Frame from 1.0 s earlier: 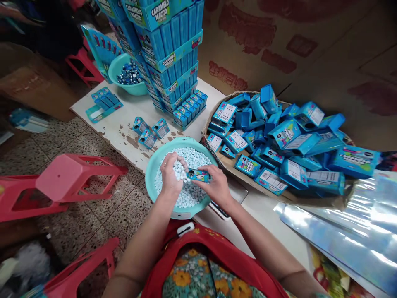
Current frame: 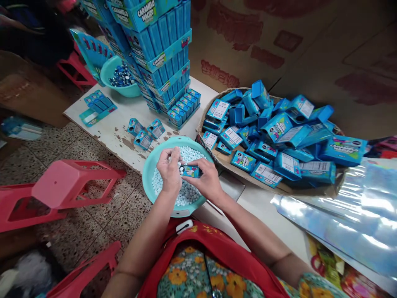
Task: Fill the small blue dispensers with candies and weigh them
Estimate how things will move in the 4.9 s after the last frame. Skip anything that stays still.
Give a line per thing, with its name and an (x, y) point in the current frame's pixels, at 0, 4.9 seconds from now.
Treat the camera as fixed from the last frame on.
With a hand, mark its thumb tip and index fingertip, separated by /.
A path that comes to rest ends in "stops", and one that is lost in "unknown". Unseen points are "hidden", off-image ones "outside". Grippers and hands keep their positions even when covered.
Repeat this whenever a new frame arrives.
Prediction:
small blue candy dispenser: (190, 171) (232, 182)
handful of white candies: (181, 167) (162, 179)
left hand: (177, 148)/(177, 156) (165, 167)/(165, 170)
right hand: (182, 176)/(187, 167) (173, 180)/(180, 169)

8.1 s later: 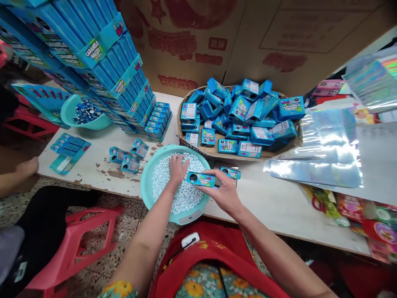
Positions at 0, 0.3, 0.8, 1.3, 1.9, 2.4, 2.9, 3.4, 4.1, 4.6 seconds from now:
small blue candy dispenser: (231, 173) (231, 173) (231, 173) (231, 173) (231, 173) (231, 173) (231, 173) (228, 171) (195, 176) (206, 173)
small blue candy dispenser: (201, 180) (203, 175) (187, 180) (189, 177) (188, 179) (188, 178) (267, 196) stops
left hand: (188, 159)/(186, 157) (184, 171)/(182, 173) (167, 161)/(167, 165) (167, 155)/(172, 160) (169, 154)/(174, 161) (170, 154)/(174, 159) (189, 173)/(186, 175) (174, 160)/(174, 170) (176, 153)/(183, 164) (175, 147)/(179, 159)
right hand: (199, 185)/(203, 174) (200, 181)/(205, 171) (184, 185)/(185, 176) (185, 182)/(188, 173) (186, 182)/(188, 174) (184, 184)/(187, 175) (269, 198)/(278, 196) (226, 173)/(230, 167) (192, 182)/(197, 172) (209, 181)/(214, 170)

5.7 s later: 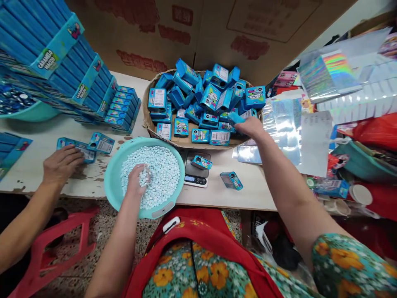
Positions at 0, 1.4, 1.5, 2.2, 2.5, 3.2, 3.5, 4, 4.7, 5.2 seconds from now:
small blue candy dispenser: (238, 119) (145, 177) (146, 178) (148, 178) (148, 176) (151, 170) (162, 170) (162, 169) (150, 174) (150, 174)
right hand: (235, 124)/(242, 127) (143, 185)/(151, 163) (144, 190)/(151, 169) (152, 183)/(151, 174) (150, 182)/(151, 172) (156, 177)/(157, 167) (164, 176)/(166, 165) (164, 175)/(167, 166) (155, 179)/(154, 172) (155, 178)/(156, 171)

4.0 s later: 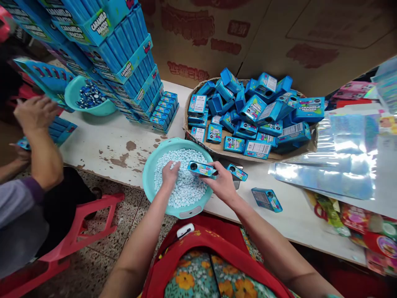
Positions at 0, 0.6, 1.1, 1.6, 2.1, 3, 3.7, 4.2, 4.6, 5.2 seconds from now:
small blue candy dispenser: (202, 170) (191, 172) (192, 172) (194, 172) (195, 173) (233, 196) (143, 142) (136, 152) stops
handful of white candies: hidden (174, 167) (176, 166) (180, 167) (183, 168) hidden hidden hidden hidden hidden
left hand: (180, 162)/(178, 167) (169, 150)/(170, 157) (173, 148)/(173, 154) (176, 148)/(179, 153) (178, 148)/(185, 157) (212, 150)/(212, 149) (149, 145)/(136, 138) (143, 152)/(134, 149) (201, 160)/(200, 151) (193, 173)/(193, 171)
right hand: (202, 176)/(205, 168) (192, 178)/(193, 171) (193, 178)/(195, 170) (194, 178)/(196, 170) (195, 178)/(197, 170) (230, 206)/(232, 190) (234, 176)/(239, 170) (259, 195)/(263, 190) (269, 206)/(270, 202) (262, 196)/(263, 193)

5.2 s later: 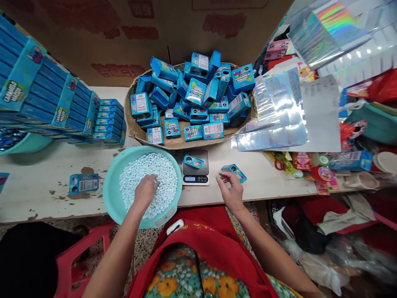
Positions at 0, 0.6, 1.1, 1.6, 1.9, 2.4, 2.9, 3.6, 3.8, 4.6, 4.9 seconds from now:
small blue candy dispenser: (194, 162) (196, 164) (174, 174) (79, 171) (96, 172) stops
small blue candy dispenser: (234, 173) (234, 173) (234, 173) (234, 173) (230, 171) (196, 163) (196, 163) (188, 166) (170, 179) (198, 161) (199, 162)
left hand: (156, 180)/(157, 177) (151, 175)/(153, 177) (159, 175)/(169, 168) (95, 173)/(77, 173) (99, 171)/(85, 171) (163, 180)/(161, 178) (123, 169)/(128, 177) (134, 159)/(144, 169) (127, 158)/(144, 169) (153, 154)/(152, 152) (202, 132)/(203, 123)
right hand: (219, 178)/(220, 175) (190, 169)/(193, 160) (172, 181)/(171, 171) (212, 177)/(232, 161) (224, 173)/(230, 166) (211, 162)/(217, 151) (218, 164)/(219, 159) (184, 173)/(188, 163) (165, 185)/(166, 174) (197, 167)/(200, 159) (202, 168)/(208, 155)

